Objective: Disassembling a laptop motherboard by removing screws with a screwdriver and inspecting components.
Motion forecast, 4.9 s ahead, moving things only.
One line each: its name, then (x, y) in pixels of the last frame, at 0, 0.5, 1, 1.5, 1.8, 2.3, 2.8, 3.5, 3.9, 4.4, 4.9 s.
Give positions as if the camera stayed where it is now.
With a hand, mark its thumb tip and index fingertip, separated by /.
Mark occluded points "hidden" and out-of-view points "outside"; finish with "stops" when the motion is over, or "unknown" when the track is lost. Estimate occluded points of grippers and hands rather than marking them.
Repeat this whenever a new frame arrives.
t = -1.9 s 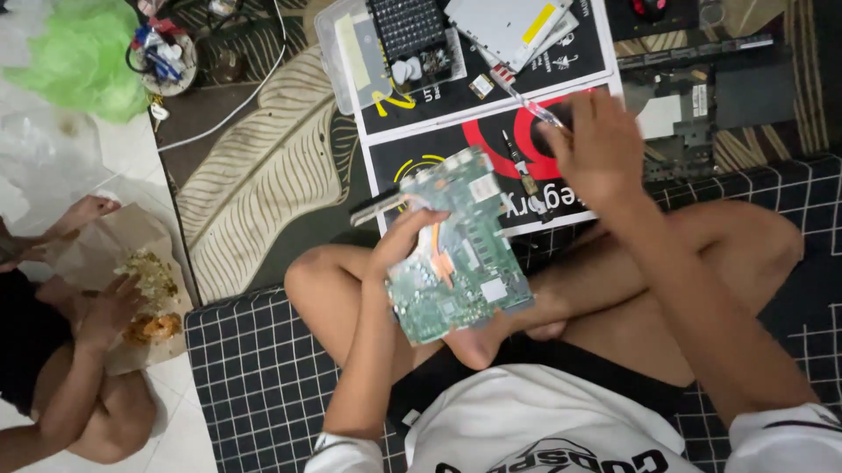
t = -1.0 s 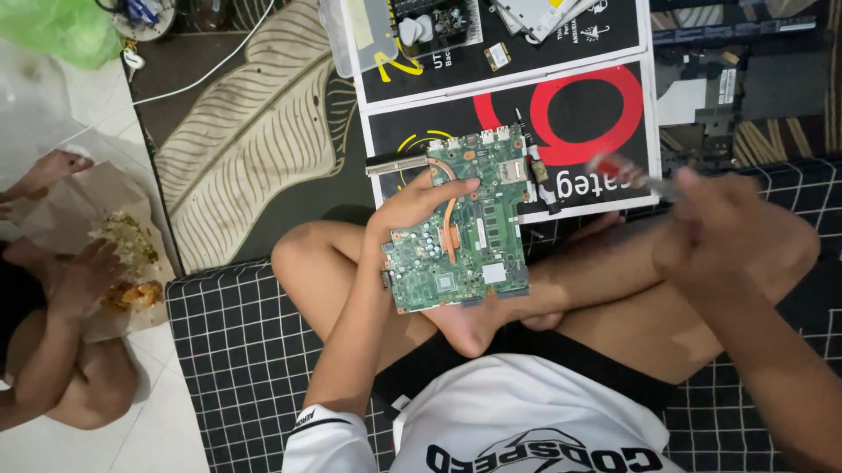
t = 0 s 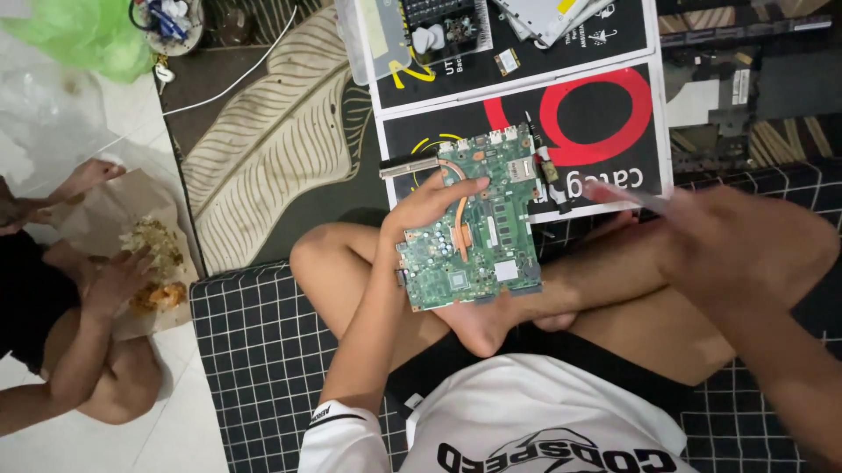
green laptop motherboard: (470, 223) (463, 224) (466, 224) (464, 226) (465, 222) (475, 229) (515, 331) (478, 363) (479, 233) (459, 212) (447, 220)
toothbrush with red and white bristles: (631, 197) (582, 157) (617, 182) (566, 165) (572, 161) (631, 112) (606, 103) (599, 100) (654, 140) stops
left hand: (476, 184)/(488, 182) (475, 182)/(486, 178) (473, 184)/(483, 183) (471, 183)/(479, 184) (470, 182)/(481, 178) (469, 186)/(473, 176) (495, 289)/(511, 239) (432, 256)/(517, 265) (440, 185)/(442, 173) (445, 133)/(420, 144) (416, 195)/(425, 173)
right hand: (672, 212)/(656, 180) (648, 189)/(617, 156) (663, 202)/(649, 184) (627, 199)/(589, 154) (629, 213)/(590, 154) (615, 134)/(617, 114) (595, 123)/(600, 110) (600, 129)/(603, 106) (643, 148)/(667, 112) unknown

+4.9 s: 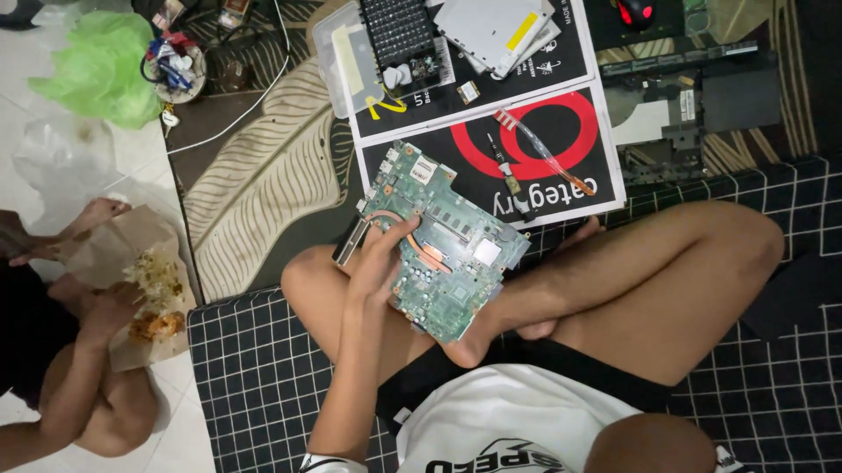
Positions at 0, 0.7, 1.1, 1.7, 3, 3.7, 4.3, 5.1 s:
green laptop motherboard: (437, 243) (505, 278) (401, 273) (453, 239) (464, 195) stops
narrow black circuit board strip: (509, 177) (509, 177) (509, 177) (649, 255) (658, 262) (634, 263) (632, 268) (658, 246)
left hand: (410, 224)/(419, 205) (384, 299)/(441, 267) (393, 305)/(359, 280) (404, 244)/(384, 223) (353, 245)/(347, 248) (358, 243)/(361, 264) (365, 242)/(359, 270) (358, 237)/(354, 231)

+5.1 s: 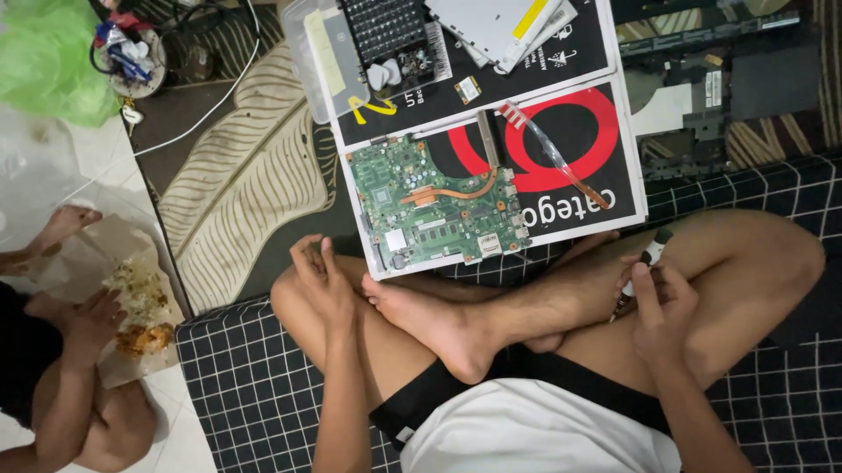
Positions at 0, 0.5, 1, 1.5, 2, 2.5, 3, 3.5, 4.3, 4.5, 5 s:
toothbrush with red and white bristles: (553, 154) (553, 154) (553, 154) (553, 154) (553, 154) (553, 154) (553, 154) (580, 206) (553, 292) (552, 304) (560, 295)
narrow black circuit board strip: (642, 267) (637, 261) (616, 160) (580, 162) stops
small wireless card with white label: (468, 89) (468, 89) (468, 89) (468, 89) (468, 180) (467, 255) (467, 319) (475, 265) (517, 264) (515, 262) (501, 245)
left hand: (327, 244)/(322, 238) (335, 238)/(331, 231) (334, 236)/(334, 234) (342, 228)/(346, 238) (336, 230)/(342, 243) (431, 314)/(454, 286) (453, 302)/(459, 302) (471, 289)/(478, 269) (509, 291)/(509, 267) (505, 290)/(504, 263) (502, 284)/(496, 243)
right hand: (637, 269)/(624, 260) (632, 271)/(621, 262) (604, 180)/(620, 148) (467, 104)/(490, 83) (461, 99)/(465, 81) (473, 321)/(458, 298) (571, 176)/(599, 137) (585, 261)/(594, 229) (565, 335)/(567, 297) (561, 342)/(564, 304) (586, 331)/(585, 295)

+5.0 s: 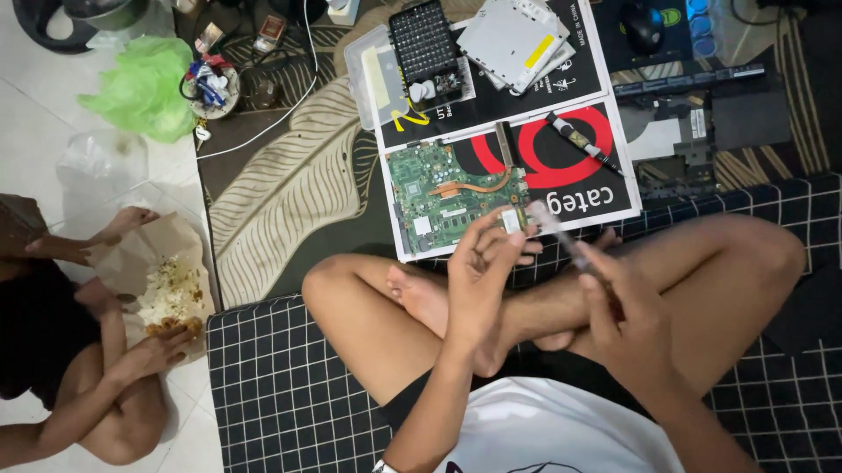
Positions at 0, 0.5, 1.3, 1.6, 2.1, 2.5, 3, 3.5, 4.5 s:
toothbrush with red and white bristles: (562, 238) (606, 211) (565, 247) (528, 205) (531, 200) (544, 181) (520, 197) (541, 189) (540, 191)
small wireless card with white label: (513, 221) (529, 236) hidden hidden hidden hidden hidden hidden hidden
left hand: (513, 244)/(509, 213) (528, 253)/(494, 223) (491, 271)/(491, 265) (446, 179)/(429, 149) (461, 186)/(457, 172) (462, 182)/(456, 178) (464, 181)/(458, 179) (463, 182)/(458, 179) (463, 186)/(457, 187)
right hand: (586, 289)/(584, 254) (652, 261)/(628, 233) (580, 288)/(575, 262) (572, 221)/(559, 206) (587, 214)/(562, 197) (599, 200)/(571, 186) (564, 202)/(552, 198) (584, 196)/(570, 195) (596, 209)/(571, 194)

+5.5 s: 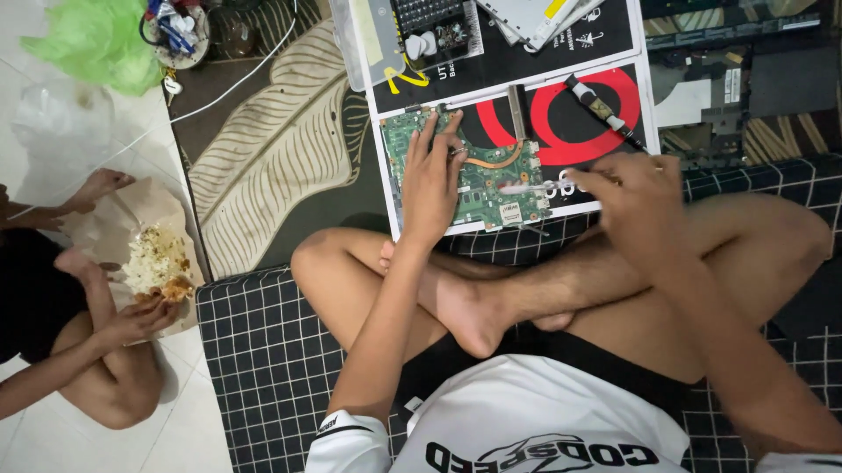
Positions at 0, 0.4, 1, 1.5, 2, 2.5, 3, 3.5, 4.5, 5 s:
toothbrush with red and white bristles: (539, 188) (550, 182) (531, 168) (553, 164) (490, 193) (497, 184) (524, 182) (532, 173) (516, 172) (549, 145)
left hand: (465, 152)/(460, 151) (464, 151)/(461, 151) (463, 152)/(456, 151) (462, 150)/(459, 150) (439, 143)/(437, 143) (444, 144)/(444, 145) (465, 161)/(463, 153) (469, 158)/(461, 156) stops
right hand: (588, 186)/(571, 179) (604, 177)/(577, 172) (592, 175)/(563, 154) (602, 165)/(580, 156) (540, 188)/(518, 187) (549, 178)/(525, 177) (586, 193)/(559, 169) (597, 184)/(567, 162) (578, 169)/(551, 165) (592, 161)/(570, 149)

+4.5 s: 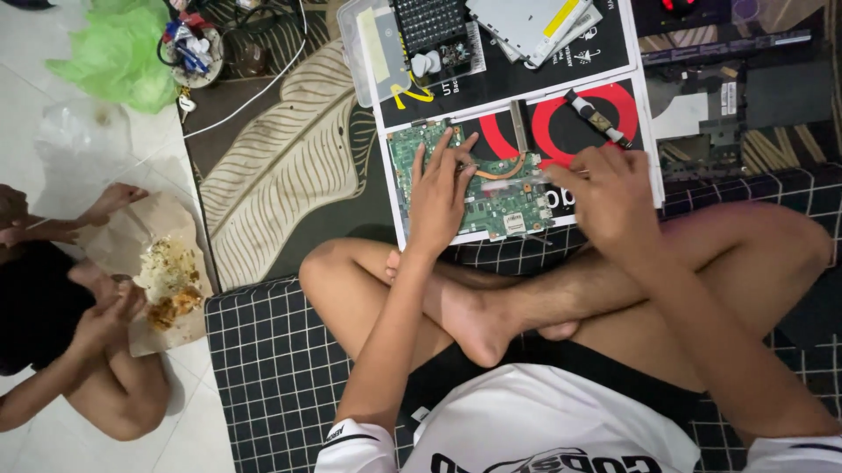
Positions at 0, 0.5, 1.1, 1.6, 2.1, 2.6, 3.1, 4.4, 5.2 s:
green laptop motherboard: (474, 181) (474, 181) (474, 181) (474, 181) (474, 181) (474, 181) (477, 144) (466, 237) (432, 279)
toothbrush with red and white bristles: (518, 183) (551, 157) (560, 152) (541, 176) (618, 203) (581, 184) (650, 89) (577, 189) (534, 216)
small wireless card with white label: hidden hidden hidden hidden (440, 116) (556, 235) hidden (594, 180) (594, 180)
left hand: (473, 165)/(471, 167) (473, 164)/(469, 166) (475, 164)/(472, 165) (477, 164)/(474, 166) (444, 128)/(440, 126) (557, 246)/(542, 215) (549, 222)/(546, 126) (459, 230)/(461, 194) (473, 258)/(480, 216)
right hand: (579, 180)/(553, 176) (593, 173)/(571, 161) (604, 170)/(580, 160) (578, 187)/(569, 180) (604, 242)/(596, 228) (559, 224)/(559, 223) (639, 112)/(643, 93) (593, 245)/(591, 205) (603, 253)/(583, 233)

